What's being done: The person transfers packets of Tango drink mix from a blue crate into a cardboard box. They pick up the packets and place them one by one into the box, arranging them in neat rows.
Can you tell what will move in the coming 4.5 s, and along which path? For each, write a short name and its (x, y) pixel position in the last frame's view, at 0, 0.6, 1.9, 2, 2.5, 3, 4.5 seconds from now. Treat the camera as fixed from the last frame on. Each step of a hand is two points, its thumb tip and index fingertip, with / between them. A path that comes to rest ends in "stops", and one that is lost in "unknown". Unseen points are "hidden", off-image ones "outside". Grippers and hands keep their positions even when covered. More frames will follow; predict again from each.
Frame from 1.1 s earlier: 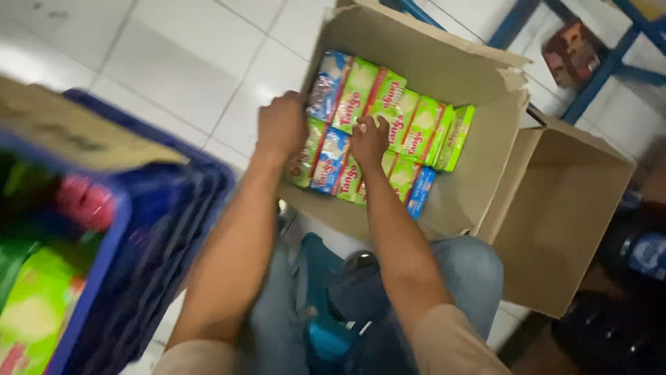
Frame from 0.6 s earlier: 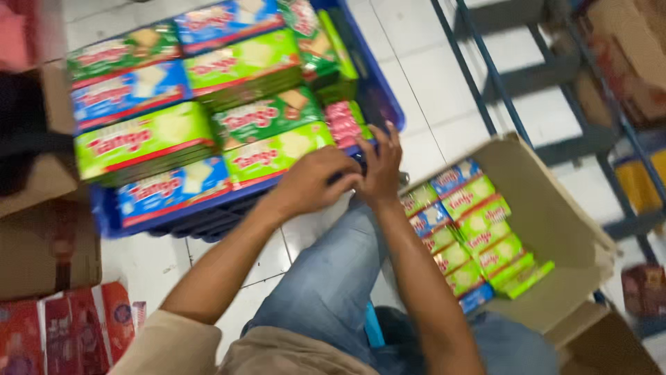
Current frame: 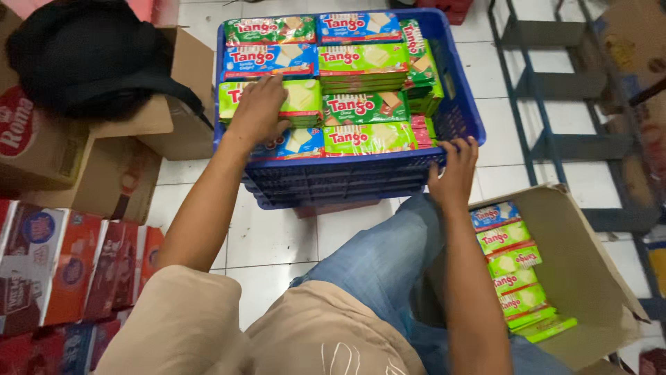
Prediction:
stack of light green Tango packets: (271, 102) (278, 102) (502, 274) (480, 280) (472, 268) (470, 267) hidden
left hand: (289, 127)/(283, 96) (287, 127)/(302, 72) (502, 223)/(500, 202) (503, 225)/(494, 204) (505, 224)/(503, 204) (506, 222)/(504, 203) (506, 194)/(505, 190)
right hand: (433, 162)/(440, 143) (433, 173)/(440, 146) (492, 278)/(492, 293) (472, 281)/(474, 294) (459, 273)/(478, 283) (487, 273)/(493, 289) (515, 181)/(530, 176)

